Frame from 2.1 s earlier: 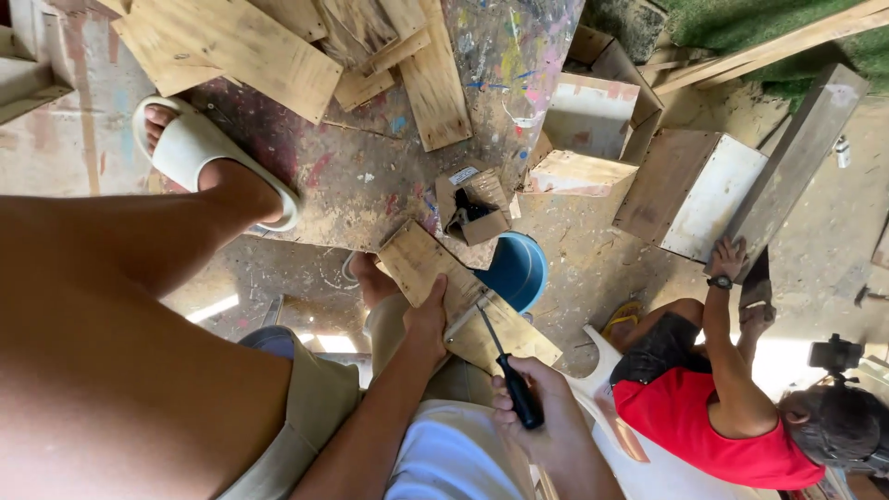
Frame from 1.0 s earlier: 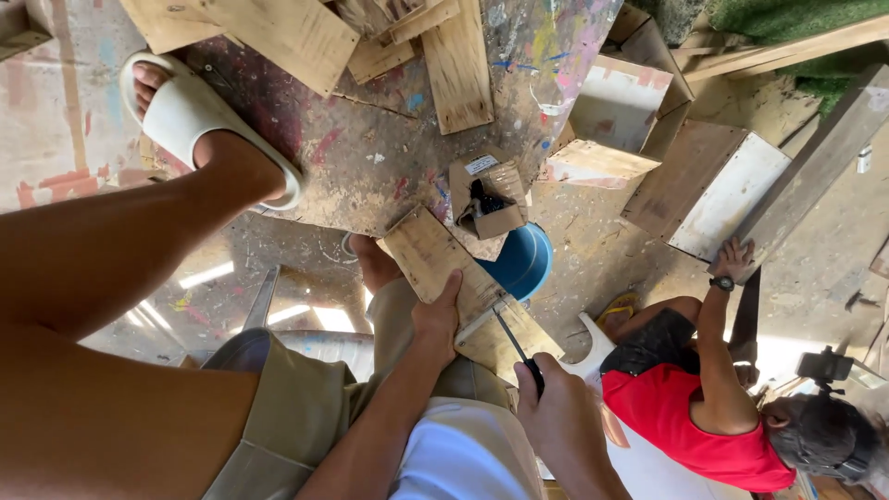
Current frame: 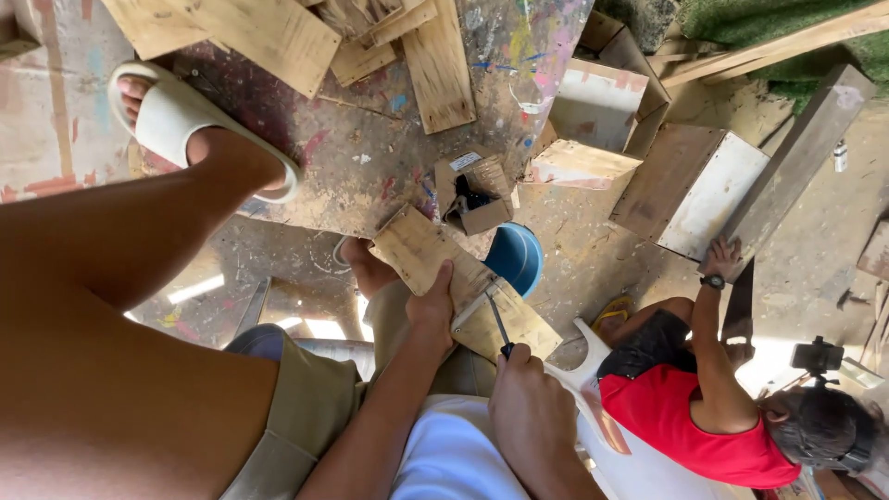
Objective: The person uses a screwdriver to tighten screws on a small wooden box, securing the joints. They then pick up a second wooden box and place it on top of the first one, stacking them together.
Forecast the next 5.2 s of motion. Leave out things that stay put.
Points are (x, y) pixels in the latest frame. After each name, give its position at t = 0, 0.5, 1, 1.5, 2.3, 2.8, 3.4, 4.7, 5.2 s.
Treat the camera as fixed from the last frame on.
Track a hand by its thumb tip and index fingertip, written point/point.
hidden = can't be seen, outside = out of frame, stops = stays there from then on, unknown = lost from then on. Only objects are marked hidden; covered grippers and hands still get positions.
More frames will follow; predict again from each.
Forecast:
black-handled screwdriver: (507, 349) (521, 348) (525, 346) (515, 348) (528, 334) (523, 336) (522, 341) (526, 348) (520, 342)
left hand: (450, 262)/(441, 286) (453, 261)/(442, 285) (450, 254)/(443, 278) (450, 251)/(442, 274) (451, 244)/(451, 272) (455, 245)/(449, 276) (448, 240)/(440, 274) stops
right hand: (500, 366)/(516, 373) (523, 343)/(527, 383) (509, 345)/(522, 365) (508, 355)/(527, 361) (527, 350)/(538, 335) (512, 347)/(534, 361) (509, 351)/(531, 363) (527, 325)/(518, 358) (524, 349)/(530, 333)

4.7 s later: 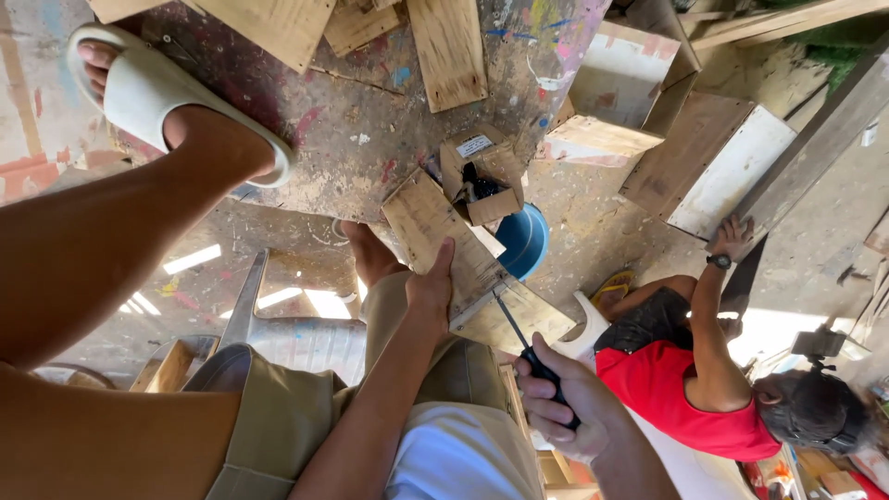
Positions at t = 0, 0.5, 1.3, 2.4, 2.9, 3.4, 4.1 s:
black-handled screwdriver: (531, 356) (526, 353) (527, 352) (528, 350) (514, 346) (522, 356) (516, 355)
right hand: (533, 332)/(522, 366) (530, 363)/(536, 341) (520, 359)/(530, 372) (521, 364)/(527, 368) (517, 346)/(513, 389) (528, 351)/(516, 365) (509, 353)/(514, 381)

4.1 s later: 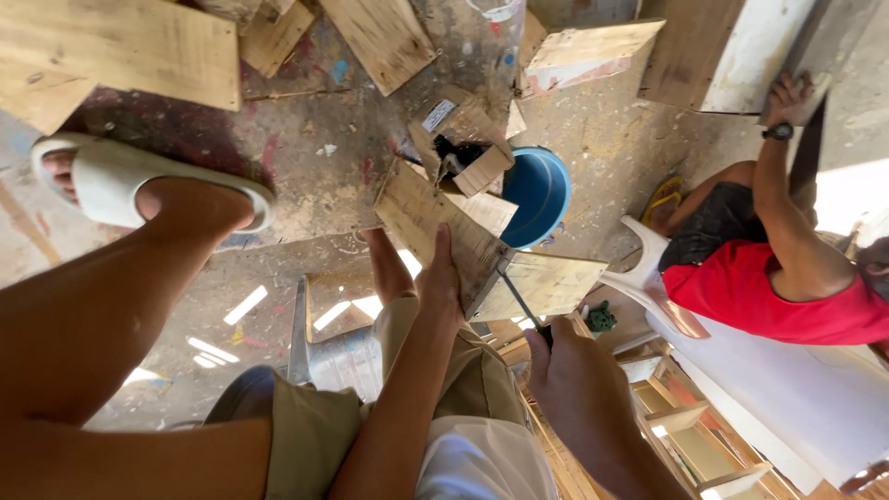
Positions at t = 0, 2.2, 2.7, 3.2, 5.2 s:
black-handled screwdriver: (540, 329) hidden hidden hidden outside
three-sided wooden box frame: (478, 253) outside hidden hidden hidden

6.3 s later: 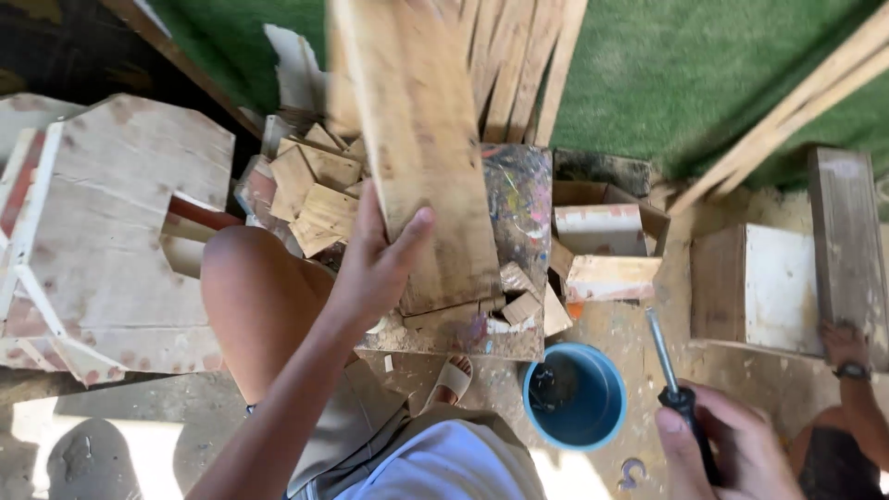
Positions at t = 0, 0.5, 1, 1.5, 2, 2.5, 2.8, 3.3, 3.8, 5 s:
black-handled screwdriver: (676, 399) (611, 339) (613, 261) (666, 419) outside (595, 464) (667, 373) (687, 206) (563, 192) (554, 206)
three-sided wooden box frame: (421, 160) (523, 307) (513, 360) (477, 304) (410, 306) (409, 279) (463, 253) (662, 146) (558, 155) (557, 174)
left hand: (428, 214)/(414, 181) (501, 352)/(500, 311) (482, 424)/(489, 361) (459, 354)/(457, 313) (399, 340)/(392, 301) (415, 336)/(400, 298) (484, 345)/(464, 302) (553, 203)/(549, 209) (504, 194)/(506, 174) (502, 200)/(503, 190)
right hand: (658, 407)/(655, 398) (612, 323)/(601, 335) (600, 248)/(589, 227) (632, 404)/(643, 422) outside (583, 472)/(573, 457) (634, 365)/(630, 378) (625, 194)/(645, 178) (531, 180)/(551, 198) (532, 198)/(543, 198)

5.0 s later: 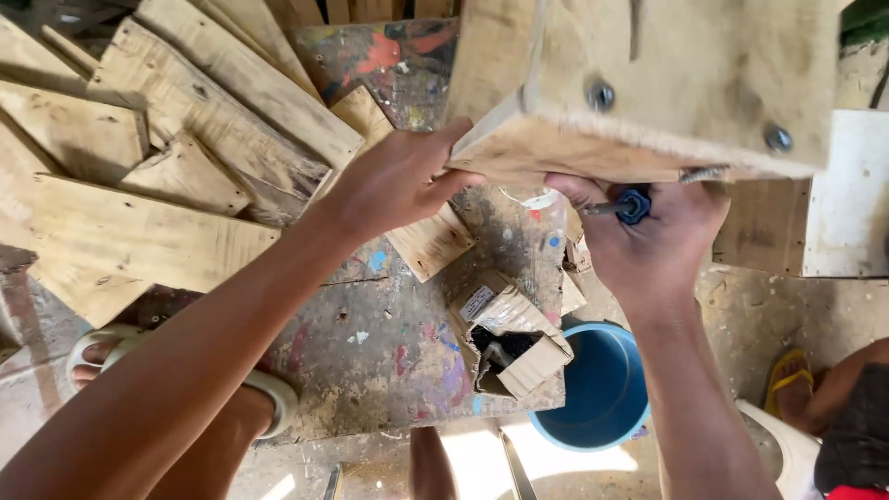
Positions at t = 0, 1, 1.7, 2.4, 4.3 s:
black-handled screwdriver: (628, 206) (715, 128) hidden hidden outside
three-sided wooden box frame: (625, 104) (670, 6) hidden hidden outside
left hand: (477, 178)/(476, 148) (492, 167)/(504, 90) unknown
right hand: (560, 182)/(594, 180) (622, 101)/(672, 113) unknown

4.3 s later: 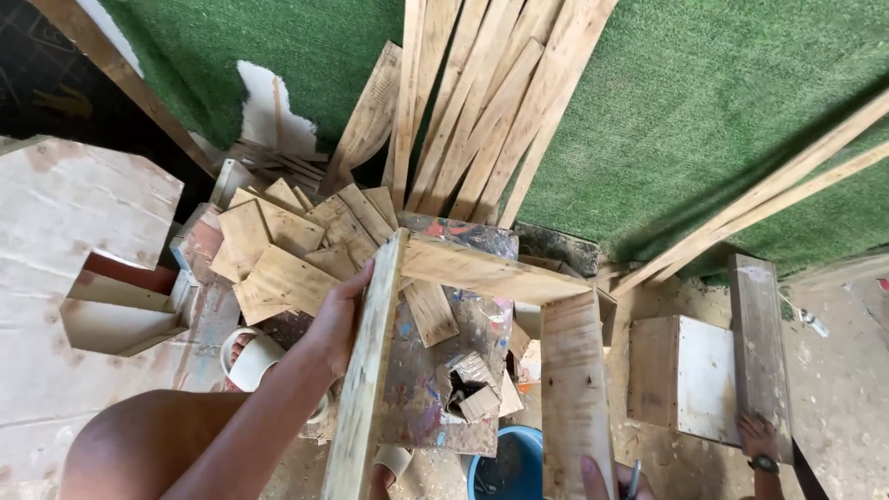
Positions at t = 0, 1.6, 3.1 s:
black-handled screwdriver: (631, 493) outside (446, 400)
three-sided wooden box frame: (486, 299) (467, 332) (361, 394)
left hand: (374, 263)/(398, 297) (377, 285)/(389, 320) (296, 373)/(289, 366)
right hand: (578, 455)/(589, 464) (570, 478)/(581, 486) (426, 411)/(433, 409)

